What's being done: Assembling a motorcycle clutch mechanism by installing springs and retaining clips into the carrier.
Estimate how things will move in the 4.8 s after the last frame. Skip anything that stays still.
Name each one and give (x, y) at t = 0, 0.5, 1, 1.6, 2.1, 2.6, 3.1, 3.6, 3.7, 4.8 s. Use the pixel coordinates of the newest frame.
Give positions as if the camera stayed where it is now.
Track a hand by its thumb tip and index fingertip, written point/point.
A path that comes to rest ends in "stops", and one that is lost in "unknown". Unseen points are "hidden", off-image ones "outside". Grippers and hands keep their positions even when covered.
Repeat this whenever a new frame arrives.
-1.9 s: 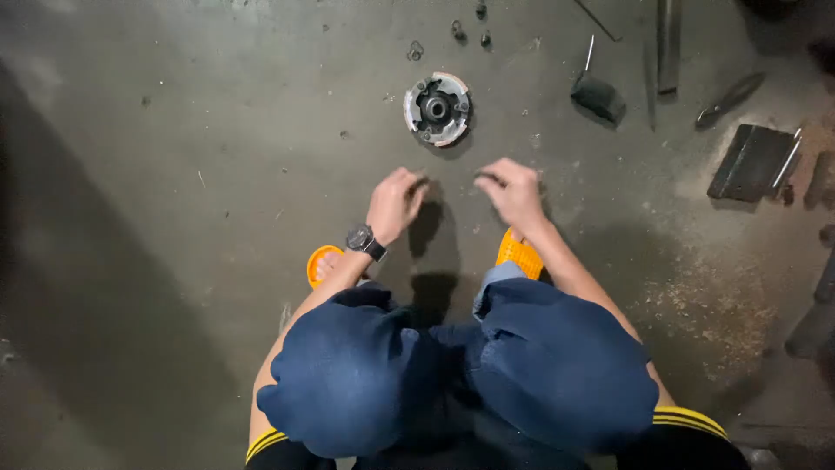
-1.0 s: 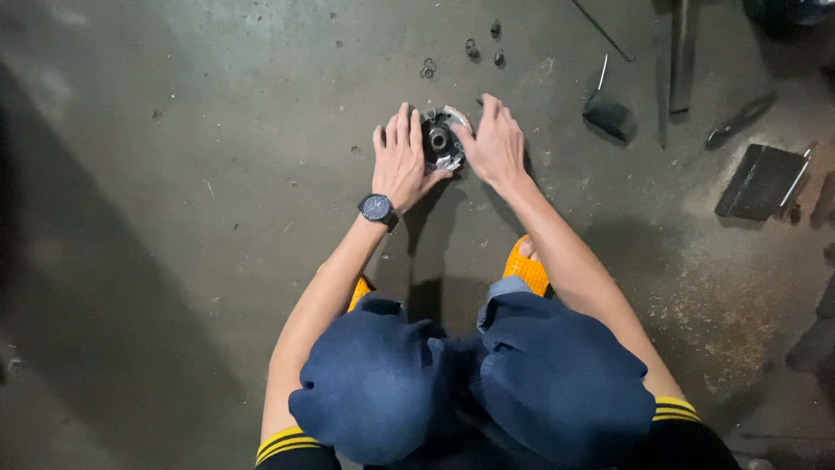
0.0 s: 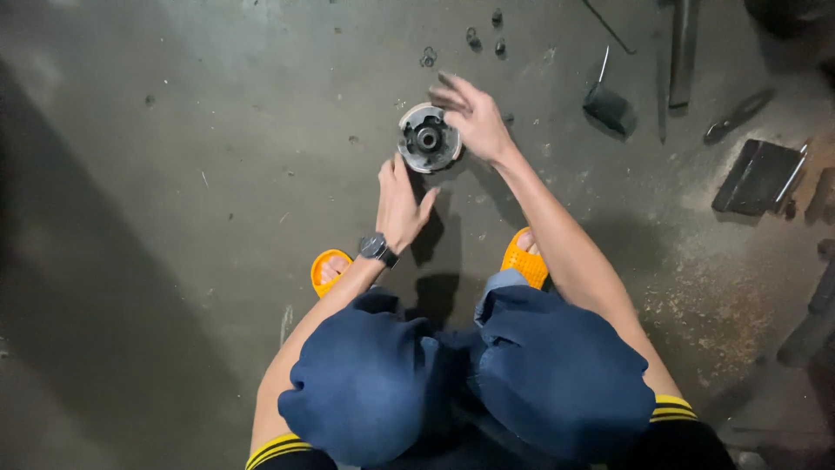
left hand: (435, 189)/(400, 152) (440, 176)/(421, 112) (445, 175)/(418, 115) (433, 181)/(412, 110) (434, 178)/(413, 112) (433, 177)/(413, 112) (442, 183)/(396, 138) (443, 186)/(425, 118) (453, 187)/(424, 120) (451, 177)/(419, 118)
right hand: (450, 115)/(440, 73) (453, 128)/(474, 118) (548, 125)/(552, 114) (461, 134)/(472, 107) (450, 134)/(454, 117) (497, 123)/(505, 87) (444, 115)/(427, 72) (450, 133)/(479, 115) (445, 132)/(475, 112) (512, 105)/(514, 98)

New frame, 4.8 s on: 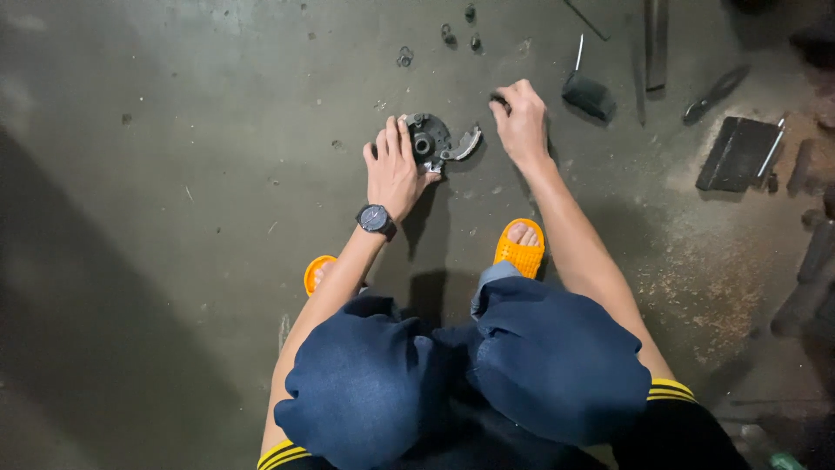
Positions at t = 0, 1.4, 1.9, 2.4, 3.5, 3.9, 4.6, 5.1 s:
round clutch carrier with silver shoes: (424, 145) (423, 145) (425, 143) (449, 204) (442, 136) (433, 143) (438, 135) (436, 133)
left hand: (437, 176)/(401, 119) (439, 181)/(404, 122) (421, 192)/(453, 123) (461, 244)/(449, 154) (447, 168)/(472, 123) (434, 164)/(451, 109) (429, 165)/(416, 106) (392, 207)/(377, 182)
right hand: (493, 101)/(494, 94) (468, 153)/(465, 109) (502, 152)/(508, 128) (493, 184)/(489, 167) (482, 187)/(475, 177) (478, 174)/(470, 167) (472, 118)/(473, 101) (498, 106)/(491, 96)

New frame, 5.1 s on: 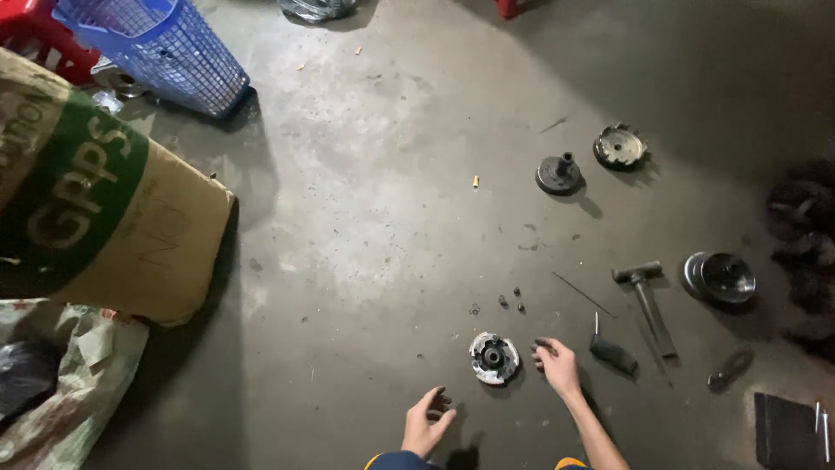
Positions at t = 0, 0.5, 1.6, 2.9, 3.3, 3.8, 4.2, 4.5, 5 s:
left hand: (453, 412)/(444, 389) (450, 412)/(447, 402) (446, 426)/(445, 416) (454, 431)/(452, 419) stops
right hand: (540, 348)/(535, 342) (553, 341)/(552, 341) (510, 307)/(516, 303) (495, 342)/(496, 337) (495, 341)/(497, 338) (476, 314)/(478, 310) (483, 320)/(482, 319) (480, 372)/(483, 367) (474, 369)/(482, 370)

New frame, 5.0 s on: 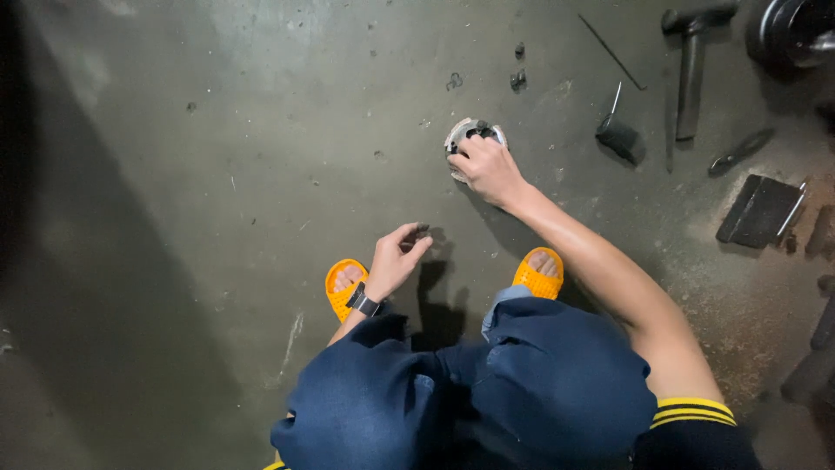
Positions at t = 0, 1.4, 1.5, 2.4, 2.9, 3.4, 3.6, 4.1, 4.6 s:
metal pliers: (741, 151) (741, 151) (741, 151) (741, 151) (745, 151) (690, 203) (815, 232) (782, 186) (515, 123)
small dark retaining clip: (454, 82) (444, 196) (441, 203) (398, 195) (456, 203) (501, 215) (492, 198) (468, 175) (462, 124)
left hand: (428, 238)/(423, 225) (445, 206)/(445, 190) (442, 209)/(442, 198) (395, 200)/(399, 202) (455, 206)/(451, 212) (500, 219)/(495, 227) (492, 199)/(490, 203) (469, 176)/(467, 181) (468, 127)/(468, 129)
right hand: (450, 162)/(459, 163) (441, 203)/(441, 198) (440, 208)/(439, 201) (515, 197)/(513, 191) (724, 152)/(766, 160) (697, 213)/(699, 216) outside (742, 161)/(720, 175) (521, 129)/(515, 149)

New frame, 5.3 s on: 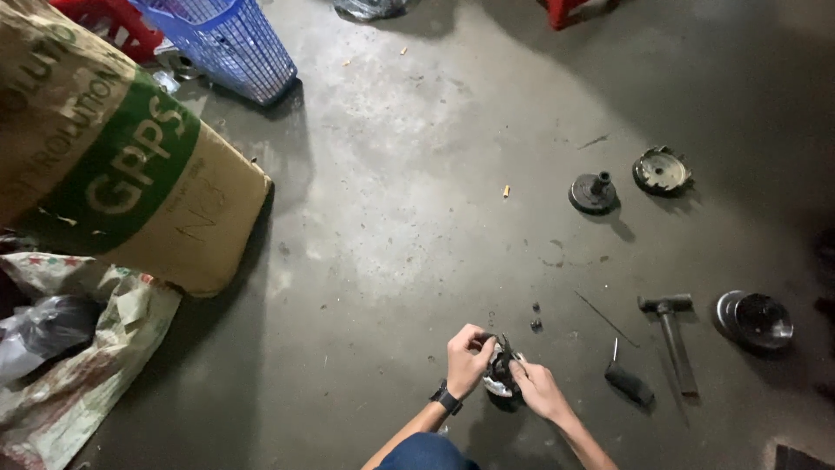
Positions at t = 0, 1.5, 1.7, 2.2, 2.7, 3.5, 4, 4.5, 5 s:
small dark retaining clip: (494, 337) (491, 340) (492, 340) (493, 341) (496, 347) (495, 342) (498, 346) (501, 351) (511, 371)
left hand: (491, 337)/(487, 345) (489, 340)/(488, 345) (488, 340)/(488, 345) (489, 341)/(488, 348) (494, 348)/(487, 356) (495, 345)/(491, 351) (497, 348)/(492, 354) (500, 354)/(493, 359) (512, 376)/(514, 368)
right hand: (511, 363)/(519, 382) (509, 370)/(515, 391) (508, 372)/(516, 393) (507, 372)/(515, 394) (506, 372)/(515, 392) (509, 368)/(515, 382) (510, 366)/(518, 385) (514, 366)/(509, 363) (516, 376)/(517, 383)

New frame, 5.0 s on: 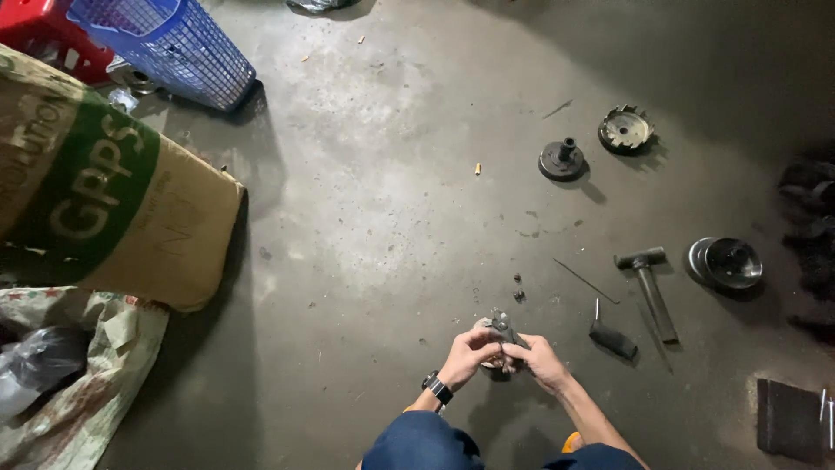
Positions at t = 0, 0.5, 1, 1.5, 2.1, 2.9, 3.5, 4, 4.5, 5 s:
metal pliers: (509, 337) (512, 338) (528, 362) (521, 364) (530, 360) (566, 327) (527, 348) (534, 354) (537, 376) (534, 375)
small dark retaining clip: (497, 342) (486, 330) (476, 328) (480, 336) hidden hidden hidden hidden (478, 326) (495, 325)
left hand: (499, 346)/(501, 339) (485, 332)/(485, 332) (474, 330)/(471, 338) (480, 336)/(478, 339) (473, 335)/(473, 330) (472, 339)/(463, 346) (459, 313)/(462, 310) (469, 258)/(469, 258) (478, 327)/(476, 326) (493, 323)/(493, 324)
right hand: (502, 346)/(505, 352) (507, 345)/(510, 356) (524, 368)/(525, 377) (513, 372)/(515, 381) (531, 358)/(528, 368) (554, 329)/(546, 336) (527, 354)/(516, 365) (540, 353)/(539, 357) (531, 377)/(528, 386) (529, 374)/(528, 381)

